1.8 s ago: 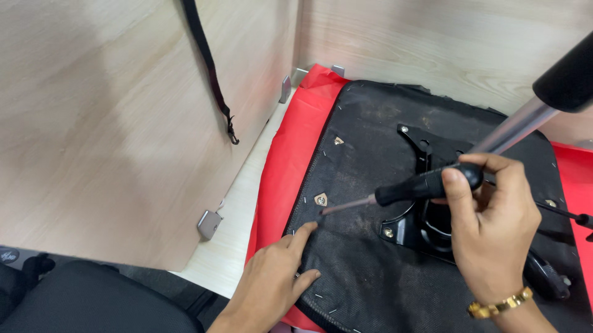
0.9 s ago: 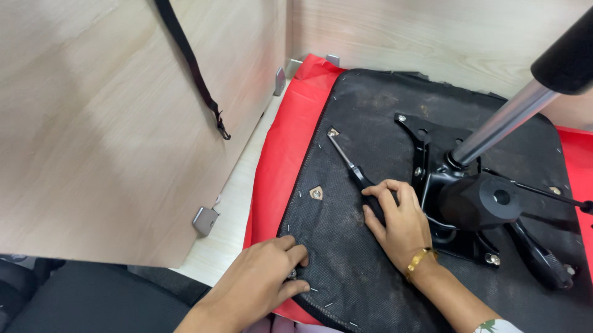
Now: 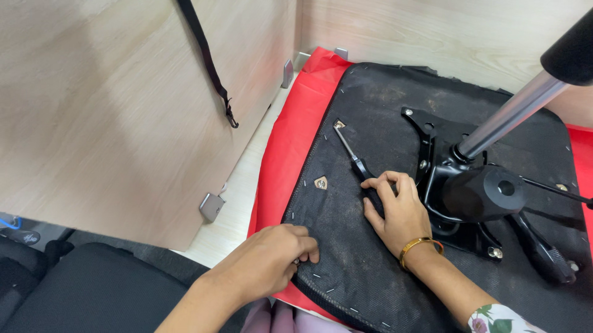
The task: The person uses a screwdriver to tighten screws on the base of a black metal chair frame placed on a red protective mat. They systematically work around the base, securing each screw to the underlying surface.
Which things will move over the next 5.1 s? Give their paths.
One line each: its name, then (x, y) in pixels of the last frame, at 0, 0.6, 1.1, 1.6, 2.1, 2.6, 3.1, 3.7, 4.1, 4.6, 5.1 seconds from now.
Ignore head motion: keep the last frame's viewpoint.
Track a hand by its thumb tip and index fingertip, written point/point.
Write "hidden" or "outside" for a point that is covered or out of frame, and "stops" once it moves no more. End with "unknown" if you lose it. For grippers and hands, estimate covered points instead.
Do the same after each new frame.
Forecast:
left hand: (294, 270)/(313, 260) (285, 269)/(311, 261) (297, 269)/(308, 252) (308, 170)/(300, 152) (331, 187)/(325, 161) stops
right hand: (365, 203)/(364, 187) (364, 202)/(365, 186) (360, 203)/(365, 185) (285, 272)/(274, 256) (288, 266)/(290, 254) (289, 266)/(291, 253) (287, 266)/(298, 254) (286, 266)/(298, 251) (284, 264)/(302, 252) (285, 267)/(298, 252) (286, 270)/(296, 253)

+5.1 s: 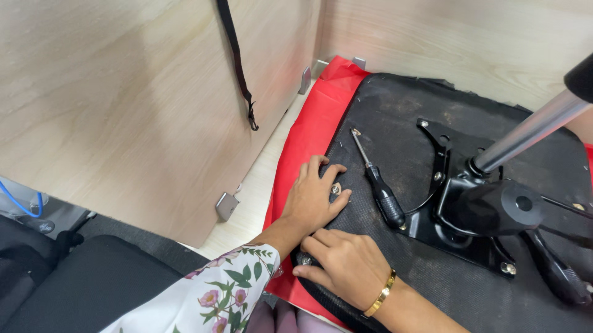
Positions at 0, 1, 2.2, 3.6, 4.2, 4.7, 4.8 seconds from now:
right hand: (300, 271)/(311, 254) (305, 266)/(311, 250) (299, 262)/(319, 251) (301, 268)/(313, 253) (315, 270)/(308, 262) (315, 267)/(310, 257) (305, 267)/(313, 255)

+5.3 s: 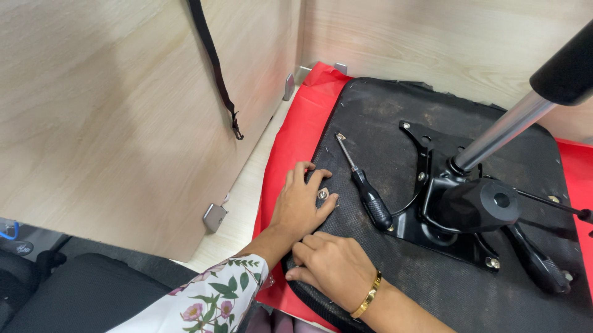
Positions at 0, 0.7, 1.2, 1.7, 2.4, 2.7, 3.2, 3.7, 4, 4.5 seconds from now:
black-handled screwdriver: (361, 181) (361, 181) (361, 181) (361, 181) (361, 181) (361, 181) (361, 181) (357, 180) (354, 179) (374, 149)
left hand: (334, 199)/(327, 174) (333, 199)/(326, 175) (333, 198)/(325, 174) (332, 199)/(325, 174) (332, 198)/(325, 174) (333, 198)/(326, 173) (332, 199)/(324, 176) (304, 276)/(296, 253) (293, 277)/(291, 266) (299, 272)/(289, 234)
right hand: (289, 278)/(303, 264) (296, 280)/(300, 269) (301, 280)/(299, 270) (294, 279)/(302, 267) (287, 277)/(298, 263) (289, 277)/(295, 266) (287, 276)/(296, 265) (348, 230)/(346, 186) (365, 207)/(357, 176) (399, 143)/(406, 132)

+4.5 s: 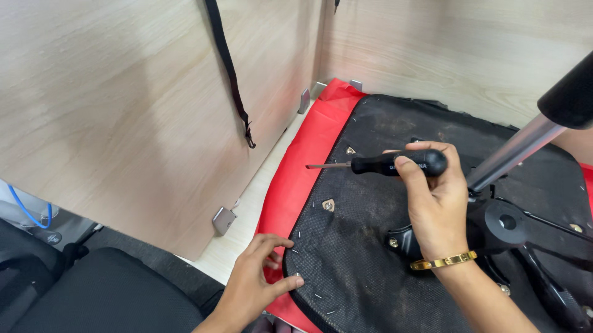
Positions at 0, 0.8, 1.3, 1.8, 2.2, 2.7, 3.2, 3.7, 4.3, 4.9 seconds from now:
black-handled screwdriver: (380, 165) (342, 188) (343, 207) (339, 230) (328, 234) (343, 238) (329, 231) (318, 232) (304, 238) (296, 228)
left hand: (301, 282)/(293, 243) (299, 286)/(298, 276) (294, 287)/(294, 256) (293, 287)/(293, 257) (293, 288)/(294, 257) (295, 288)/(294, 257) (294, 286)/(294, 256) (311, 288)/(308, 234) (332, 243)/(325, 255) (326, 251)/(323, 248)
right hand: (404, 160)/(412, 149) (329, 174)/(332, 158) (341, 184)/(352, 170) (337, 212)/(347, 195) (320, 216)/(336, 197) (313, 211)/(369, 199) (300, 207)/(347, 187) (309, 229)/(323, 187) (278, 262)/(287, 217) (270, 239)/(308, 224)

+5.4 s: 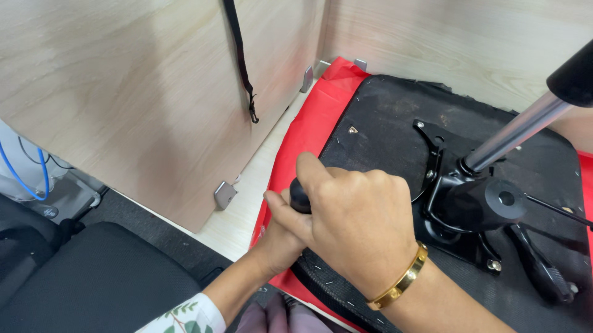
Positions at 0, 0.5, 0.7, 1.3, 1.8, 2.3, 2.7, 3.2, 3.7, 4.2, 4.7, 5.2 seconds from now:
black-handled screwdriver: (300, 199) (313, 201) (316, 199) (310, 211) (306, 205) (307, 201) (321, 201) (321, 200) (324, 200) (327, 207) stops
left hand: (332, 218)/(330, 219) (335, 237)/(335, 220) (337, 220)/(329, 226) (339, 237)/(332, 232) (336, 220)/(331, 226) (329, 226)/(326, 228) (348, 224)/(338, 231) (338, 238)/(339, 215) (301, 252)/(302, 239) (301, 252)/(297, 242) stops
right hand: (268, 199)/(319, 193) (290, 219)/(326, 187) (289, 208)/(338, 190) (291, 234)/(316, 198) (279, 214)/(329, 196) (296, 225)/(330, 186) (299, 210)/(356, 196) (303, 205)/(343, 183) (304, 204)/(347, 185) (304, 196)/(345, 182) (305, 204)/(342, 186) (302, 207)/(343, 190)

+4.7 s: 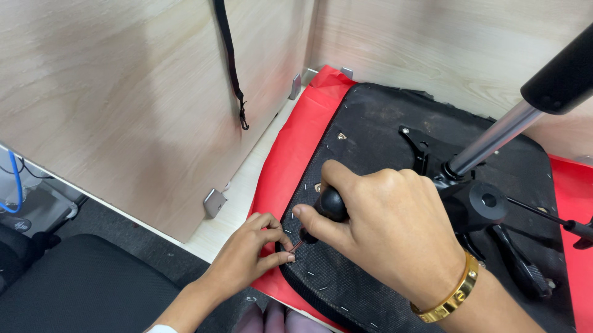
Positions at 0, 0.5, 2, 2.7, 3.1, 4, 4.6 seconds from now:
black-handled screwdriver: (321, 214) (318, 213) (288, 241) (300, 216) (303, 221) (333, 226) (321, 225)
left hand: (293, 262)/(287, 254) (291, 263)/(289, 252) (298, 256)/(300, 246) (322, 252)/(326, 238) (332, 245)/(315, 244) (311, 271)/(307, 243) (299, 275)/(291, 256)
right hand: (298, 211)/(334, 192) (295, 214)/(335, 196) (277, 262)/(313, 231) (270, 233)/(331, 220) (295, 249)/(311, 205) (330, 242)/(352, 210) (310, 237)/(353, 213)

